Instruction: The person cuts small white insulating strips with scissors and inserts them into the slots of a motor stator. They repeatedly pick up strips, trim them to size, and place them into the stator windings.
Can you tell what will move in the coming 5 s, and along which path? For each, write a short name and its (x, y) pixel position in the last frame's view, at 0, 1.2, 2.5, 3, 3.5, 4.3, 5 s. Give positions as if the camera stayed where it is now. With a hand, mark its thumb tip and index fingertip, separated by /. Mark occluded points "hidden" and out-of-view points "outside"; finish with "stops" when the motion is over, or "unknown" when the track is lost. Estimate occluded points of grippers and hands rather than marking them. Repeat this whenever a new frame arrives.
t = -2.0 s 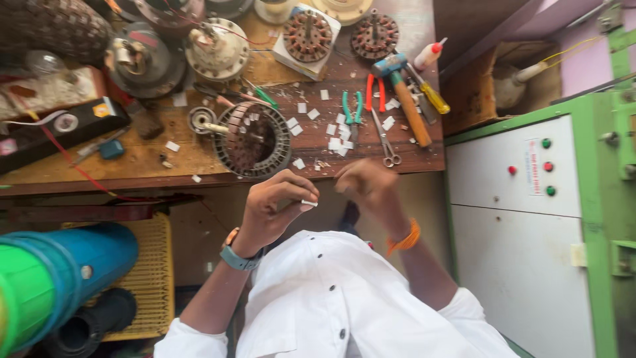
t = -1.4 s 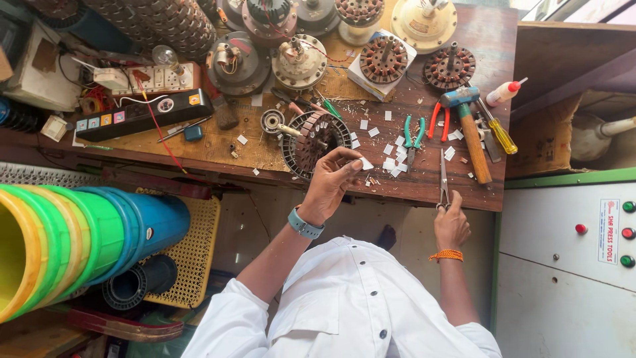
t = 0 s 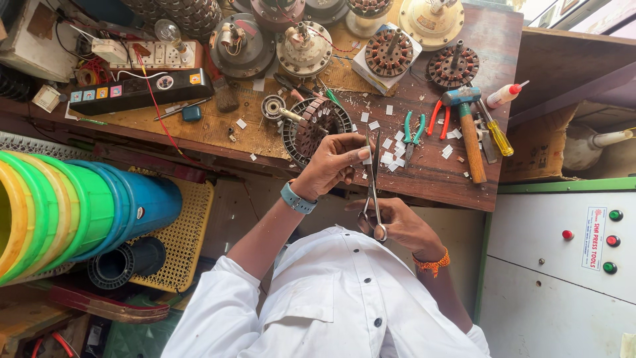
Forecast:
steel scissors: (374, 194) (433, 179) (429, 167) stops
small white insulating strip: (367, 156) (348, 166) (365, 154) (357, 164) (344, 143) hidden hidden
left hand: (364, 150)/(371, 147) (344, 164)/(351, 153) (366, 163)/(365, 148) (365, 170)/(350, 168) (326, 142)/(316, 133) (330, 126)/(312, 98) (320, 119)/(309, 112)
right hand: (371, 238)/(349, 212) (424, 194)/(433, 185) (371, 157)/(373, 154) (367, 176)/(368, 163) (347, 149)/(350, 147) (365, 149)/(361, 143) (367, 138)/(364, 131)

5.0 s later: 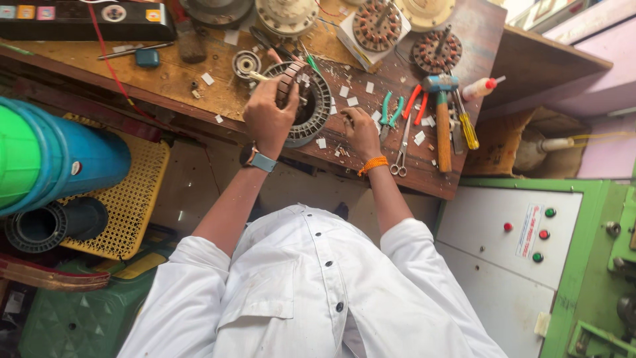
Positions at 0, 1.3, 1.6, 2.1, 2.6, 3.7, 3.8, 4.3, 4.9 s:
steel scissors: (402, 151) (402, 151) (402, 151) (403, 151) (404, 156) (355, 171) (354, 170) (351, 173) (390, 180)
small white insulating strip: hidden (339, 126) (359, 149) (358, 150) (352, 141) (353, 126) (351, 124) (345, 135) (343, 122)
left hand: (296, 84)/(284, 75) (300, 100)/(288, 81) (353, 157)/(356, 130) (358, 152)/(358, 143) (351, 140)/(349, 131) (353, 121)/(360, 118) (350, 119)/(356, 117) (343, 131)/(347, 131) (340, 121)/(347, 116)
right hand: (341, 112)/(340, 105) (339, 121)/(337, 119) (362, 145)/(366, 146) (398, 165)/(407, 166) (405, 172)/(416, 163) (351, 218)/(324, 192) (346, 212)/(325, 191) (347, 222)/(335, 209) (373, 193)/(366, 190)

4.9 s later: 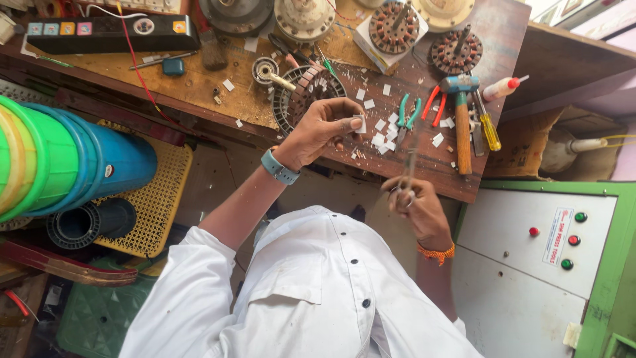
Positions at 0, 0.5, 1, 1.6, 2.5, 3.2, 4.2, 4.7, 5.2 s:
steel scissors: (407, 182) (422, 156) (425, 150) stops
small white insulating strip: (360, 124) (353, 157) (371, 141) (368, 135) (347, 141) (316, 87) hidden hidden hidden
small white insulating strip: hidden hidden hidden hidden hidden hidden (367, 103) (378, 171) (400, 174)
left hand: (357, 123)/(363, 118) (348, 155)/(352, 148) (366, 140)/(364, 137) (365, 141)/(366, 131) (341, 143)/(338, 142) (310, 104)/(303, 77) (319, 95)/(305, 74) (320, 94)/(304, 82) (365, 171)/(365, 161)
right hand: (390, 195)/(383, 192) (414, 174)/(424, 166) (377, 139)/(380, 132) (373, 136)/(374, 131) (348, 145)/(350, 141) (322, 88)/(322, 88) (352, 123)/(363, 95) (373, 170)/(374, 166) (405, 168)/(403, 166)

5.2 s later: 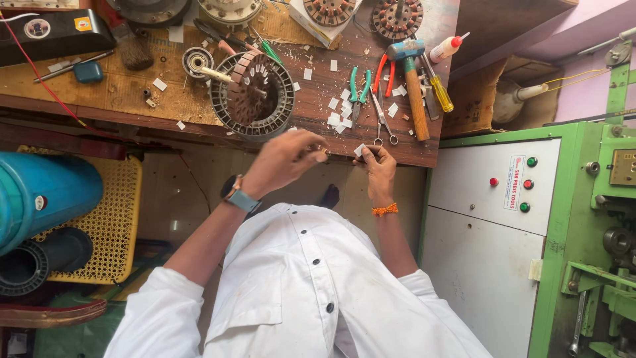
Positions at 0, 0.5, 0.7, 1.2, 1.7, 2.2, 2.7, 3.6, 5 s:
steel scissors: (382, 121) (382, 121) (382, 121) (381, 141) (347, 160) (324, 153) (321, 155) (324, 167) (373, 133)
small white insulating strip: (360, 150) (370, 151) (356, 136) (323, 127) (331, 119) (314, 113) (310, 114) (308, 131) (316, 127)
left hand: (321, 155)/(319, 144) (367, 151)/(372, 141) (353, 138)/(360, 126) (323, 127)/(320, 119) (325, 114)/(322, 103) (310, 109)/(318, 103) (309, 110)/(314, 106) (305, 128)/(310, 124) (307, 131)/(309, 124)
right hand: (363, 143)/(361, 142) (376, 151)/(373, 155) (386, 127)/(389, 133) (383, 159)/(397, 143) (343, 191)/(327, 173) (326, 204)/(306, 185) (320, 203)/(306, 186) (328, 213)/(321, 204) (321, 131)/(321, 125)

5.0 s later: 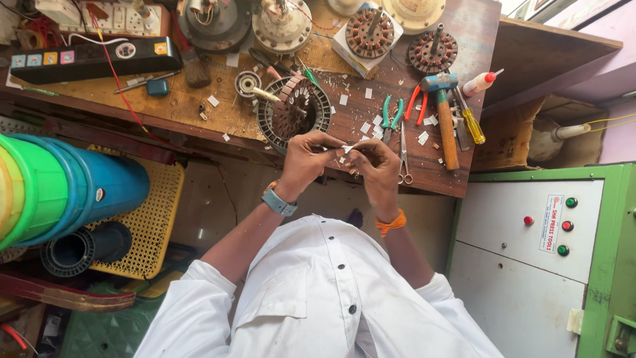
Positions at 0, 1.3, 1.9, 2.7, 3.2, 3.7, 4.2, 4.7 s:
small white insulating strip: (348, 148) (337, 158) (299, 108) (305, 98) hidden hidden hidden hidden
left hand: (340, 151)/(341, 145) (332, 159)/(330, 158) (293, 124)/(283, 97) (299, 122)/(286, 88) (301, 124)/(291, 93) (266, 138)/(268, 130) (324, 188)/(326, 179) (377, 176)/(379, 171)
right hand: (352, 152)/(353, 147) (335, 163)/(341, 155) (300, 109)/(304, 108) (308, 102)/(309, 95) (345, 94)/(347, 90) (341, 155)/(341, 132) (368, 169)/(366, 162) (386, 174)/(390, 183)

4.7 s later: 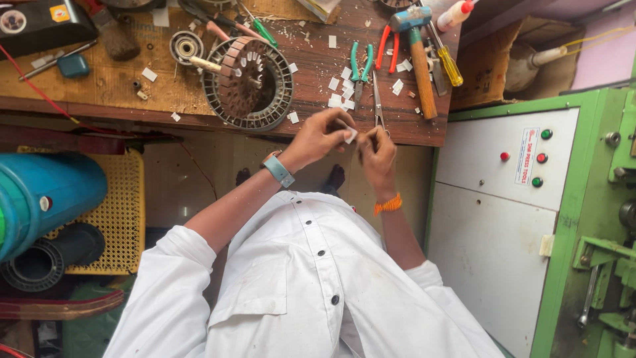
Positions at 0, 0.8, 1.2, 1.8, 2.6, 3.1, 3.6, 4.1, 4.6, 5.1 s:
steel scissors: (379, 107) (378, 136) (334, 149) (327, 142) (326, 144) (324, 151) (390, 110) (378, 106) (373, 110) (373, 110)
small white insulating strip: (350, 135) (331, 109) (322, 107) (316, 98) (308, 105) (303, 117) (298, 99) (302, 125) (311, 104) (314, 105)
left hand: (350, 135)/(351, 129) (325, 106)/(319, 99) (320, 103)/(325, 85) (315, 92)/(319, 89) (307, 101)/(312, 98) (300, 109)/(305, 105) (296, 100)/(299, 92) (295, 125)/(295, 119) (307, 106)/(306, 103) (313, 111)/(311, 99)
right hand: (359, 130)/(364, 139) (363, 158)/(358, 147) (346, 198)/(313, 179) (326, 191)/(311, 167) (328, 194)/(321, 181) (334, 200)/(328, 189) (370, 144)/(360, 139) (372, 129)/(383, 120) (316, 100)/(320, 95) (320, 103)/(318, 97)

